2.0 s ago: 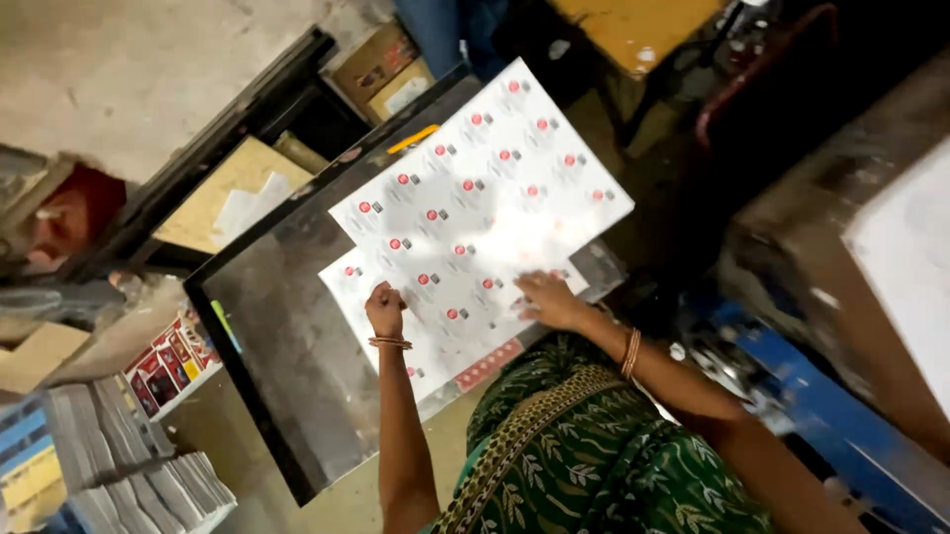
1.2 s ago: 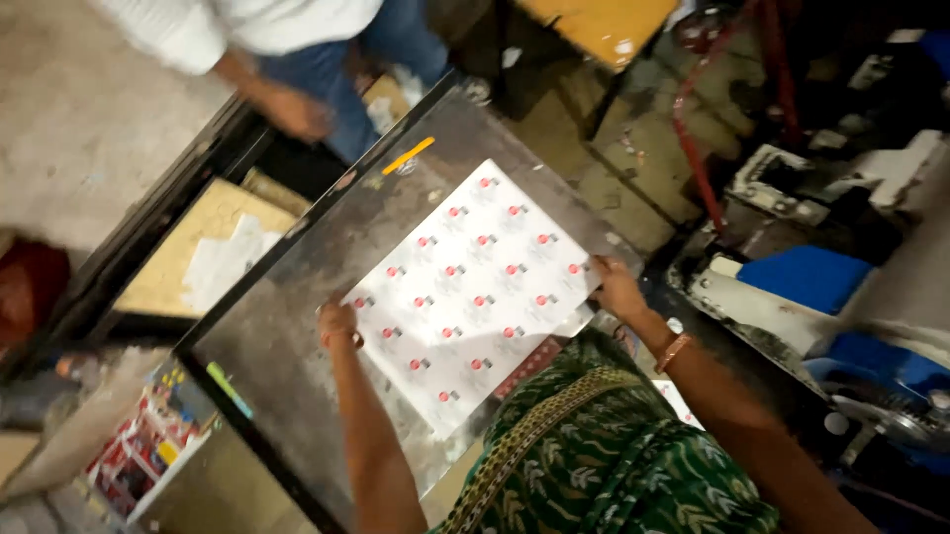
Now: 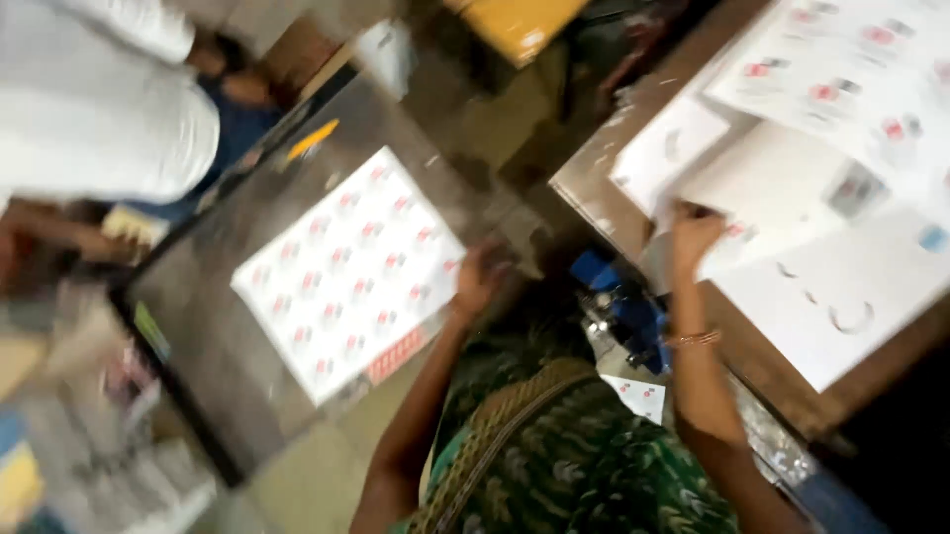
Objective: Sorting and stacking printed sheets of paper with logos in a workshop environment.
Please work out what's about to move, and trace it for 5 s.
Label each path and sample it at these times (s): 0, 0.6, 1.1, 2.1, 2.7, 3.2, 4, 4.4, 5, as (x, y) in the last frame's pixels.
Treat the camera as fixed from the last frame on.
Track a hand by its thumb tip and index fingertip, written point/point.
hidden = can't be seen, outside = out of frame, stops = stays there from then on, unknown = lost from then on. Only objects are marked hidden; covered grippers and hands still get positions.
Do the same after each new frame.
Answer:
white sheet with red logos: (772, 193) (359, 277) (377, 253) (351, 267) (351, 267) hidden hidden hidden hidden
white sheet with red logos: (861, 74) hidden hidden outside (560, 207) (347, 272) (363, 266) stops
white sheet with red logos: hidden hidden hidden hidden hidden hidden hidden outside (647, 139)
left hand: (502, 266)/(492, 244) (268, 315)/(263, 311) (257, 262)/(248, 249) (445, 252)/(441, 235) (456, 243)/(453, 241) (269, 310)/(249, 309) (343, 265)/(326, 248) (464, 246)/(459, 224) (506, 243)/(497, 221)
right hand: (673, 207)/(692, 202) (426, 302)/(414, 273) (468, 269)/(464, 236) outside (469, 302)/(454, 269) (454, 294)/(444, 248) (507, 283)/(511, 268) outside (541, 234)/(544, 215)

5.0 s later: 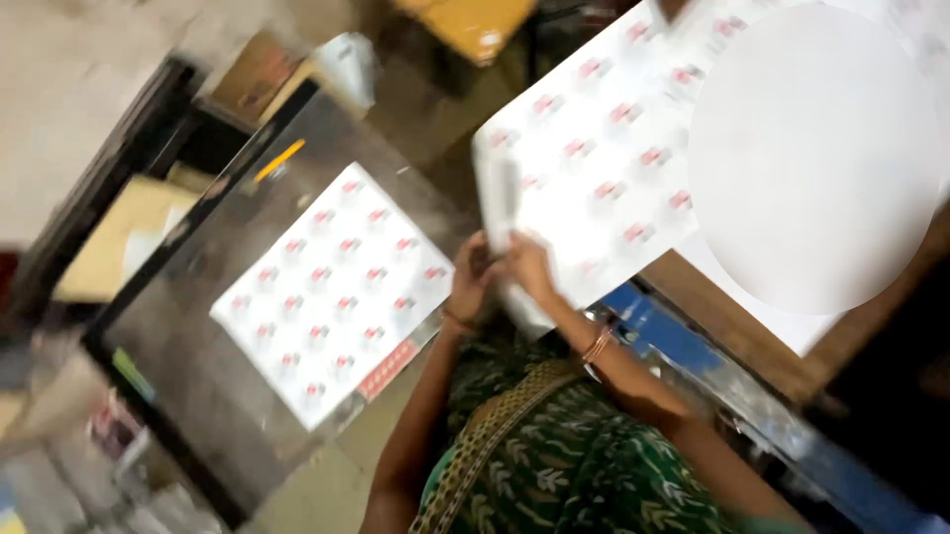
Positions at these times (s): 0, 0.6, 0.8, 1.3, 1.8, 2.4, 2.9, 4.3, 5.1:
white sheet with red logos: (601, 163) (254, 307) (246, 316) (298, 317) (336, 289) (336, 289) hidden hidden hidden
white sheet with red logos: hidden hidden hidden hidden hidden (807, 116) (350, 298) (338, 303) (327, 263)
left hand: (479, 263)/(468, 241) (252, 325)/(237, 329) (237, 313)/(205, 301) (257, 302)/(243, 288) (429, 256)/(422, 237) (464, 268)/(453, 245) (283, 331)/(285, 335) (231, 300)/(224, 290) (296, 254)/(303, 236)
right hand: (513, 253)/(515, 233) (421, 316)/(408, 286) (453, 305)/(443, 262) (473, 303)/(470, 269) (729, 265)/(737, 260) (666, 188)/(668, 183) (422, 308)/(413, 280) (456, 288)/(456, 261) (300, 308)/(289, 284)

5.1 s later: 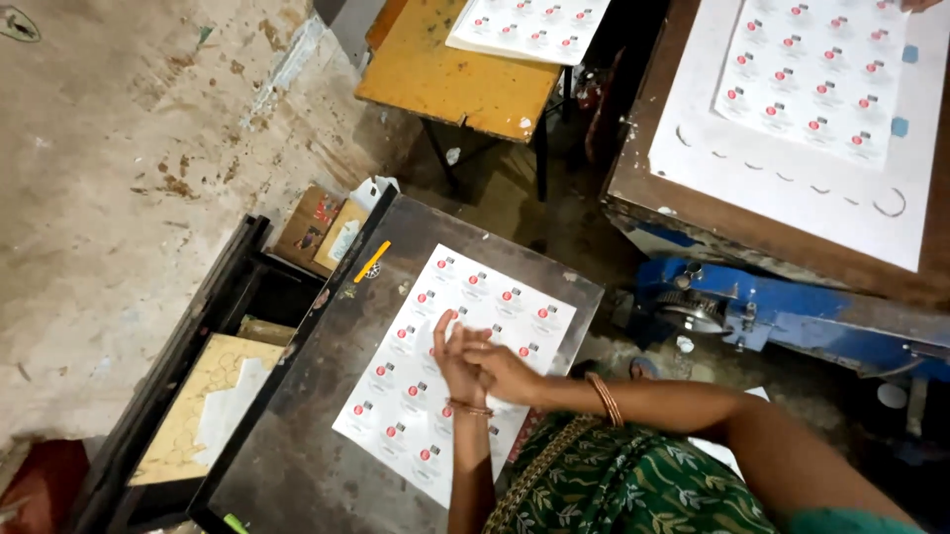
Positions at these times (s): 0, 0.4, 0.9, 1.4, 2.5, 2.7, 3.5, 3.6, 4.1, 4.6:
white sheet with red logos: (813, 71) (813, 71) hidden hidden (588, 214) (451, 311) (460, 373) (463, 373) (528, 328) (528, 328)
white sheet with red logos: hidden hidden hidden hidden hidden hidden hidden hidden outside (946, 95)
left hand: (458, 328)/(453, 314) (442, 325)/(460, 327) (567, 340)/(578, 337) (680, 335)/(695, 311) (463, 327)/(471, 328) (368, 416)/(369, 419) (352, 423)/(348, 410) (359, 415)/(347, 407) (529, 320)/(519, 307) (566, 301)/(555, 288)
right hand: (472, 379)/(456, 359) (495, 385)/(476, 369) (524, 370)/(531, 365) (708, 339)/(672, 300) (564, 332)/(545, 317) (535, 346)/(521, 334) (586, 328)/(568, 303) (590, 335)/(575, 305) (873, 184)/(884, 175) (848, 149)/(859, 147)

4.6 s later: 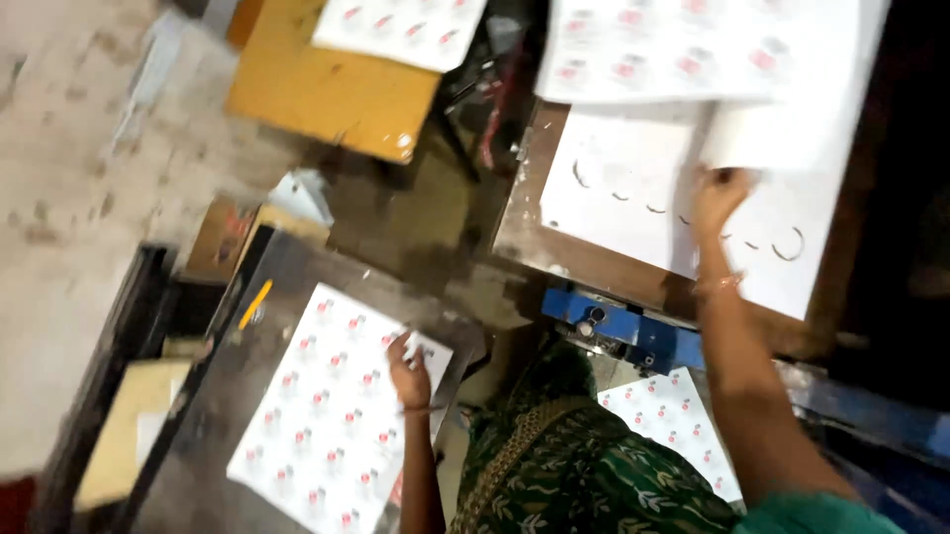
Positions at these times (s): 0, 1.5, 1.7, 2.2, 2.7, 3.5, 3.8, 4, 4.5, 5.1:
white sheet with red logos: (779, 126) (342, 393) (327, 404) (327, 404) (327, 404) hidden hidden hidden hidden hidden
white sheet with red logos: (668, 44) hidden hidden outside (465, 242) (300, 425) (299, 426) (311, 408) (333, 386) (333, 386)
white sheet with red logos: hidden hidden hidden hidden hidden hidden hidden hidden outside (559, 185)
left hand: (419, 346)/(410, 332) (283, 424)/(260, 425) (380, 378)/(363, 364) (425, 337)/(411, 324) (418, 325)/(416, 330) (252, 453)/(239, 439) (250, 446)/(238, 436) (286, 416)/(260, 410) (420, 327)/(406, 313) (459, 327)/(443, 312)
right hand: (703, 170)/(713, 167) (467, 356)/(460, 325) (517, 322)/(518, 324) (881, 160)/outside (446, 360)/(427, 334) (457, 360)/(439, 319) (453, 361)/(440, 328) (462, 355)/(454, 330) (804, 193)/(872, 180) (507, 266)/(505, 267)

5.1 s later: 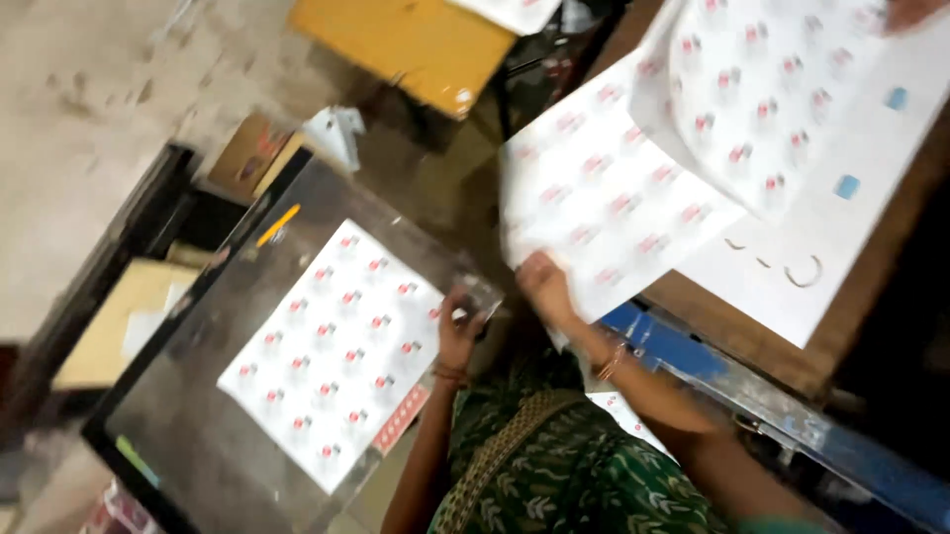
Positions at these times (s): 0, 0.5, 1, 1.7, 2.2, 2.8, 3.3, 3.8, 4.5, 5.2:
white sheet with red logos: (609, 200) (328, 346) (353, 353) (351, 340) (351, 340) (351, 340) hidden hidden hidden hidden
white sheet with red logos: (764, 96) hidden hidden hidden outside (376, 278) (348, 346) (362, 340) (375, 313) (375, 313)
white sheet with red logos: hidden hidden hidden hidden hidden hidden hidden hidden outside (426, 237)
left hand: (473, 315)/(461, 298) (273, 402)/(268, 402) (254, 384)/(248, 371) (409, 313)/(397, 296) (461, 298)/(449, 279) (318, 345)/(312, 344) (251, 381)/(225, 373) (276, 352)/(257, 347) (448, 279)/(438, 263) (354, 322)/(352, 323)
right hand: (535, 267)/(533, 268) (432, 362)/(416, 336) (467, 339)/(459, 301) (611, 289)/(611, 291) (906, 211)/(913, 220) (439, 339)/(425, 316) (472, 335)/(460, 292) (481, 324)/(479, 293) outside (464, 322)/(446, 299)

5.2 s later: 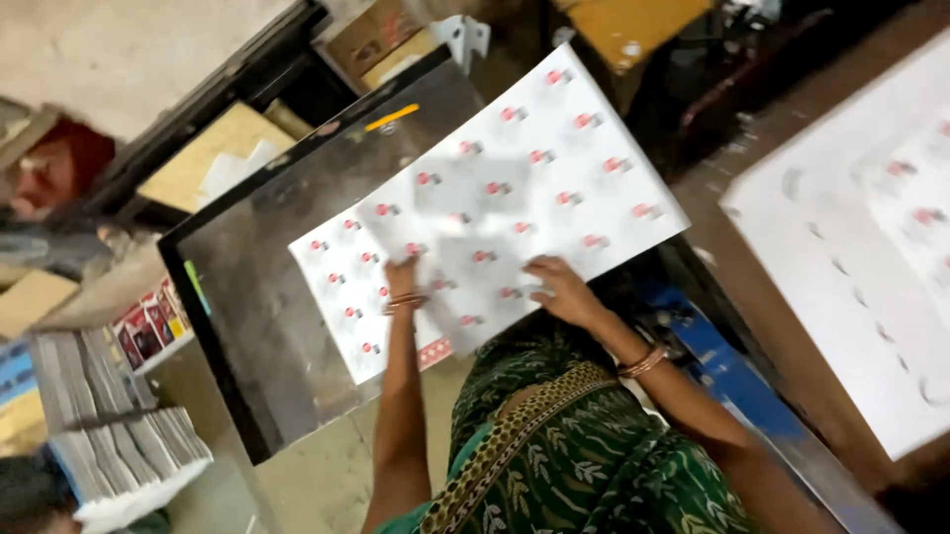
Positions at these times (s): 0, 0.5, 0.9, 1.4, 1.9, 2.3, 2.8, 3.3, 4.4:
white sheet with red logos: (520, 200) (414, 265) (425, 266) (403, 261) (403, 261) (403, 261) hidden hidden hidden
white sheet with red logos: (913, 193) hidden hidden hidden outside (647, 185) (410, 260) (423, 258) (462, 256)
left hand: (418, 252)/(416, 252) (303, 265)/(282, 250) (310, 251)/(307, 237) (501, 260)/(499, 239) (547, 267)/(547, 245) (520, 235)/(513, 229) (324, 275)/(311, 276) (321, 238)/(322, 232) (566, 255)/(564, 235)
right hand: (529, 298)/(522, 270) (519, 310)/(521, 261) (534, 301)/(543, 268) (751, 312)/(736, 317) outside (550, 265)/(543, 255) (510, 311)/(501, 269) (542, 297)/(554, 255) outside

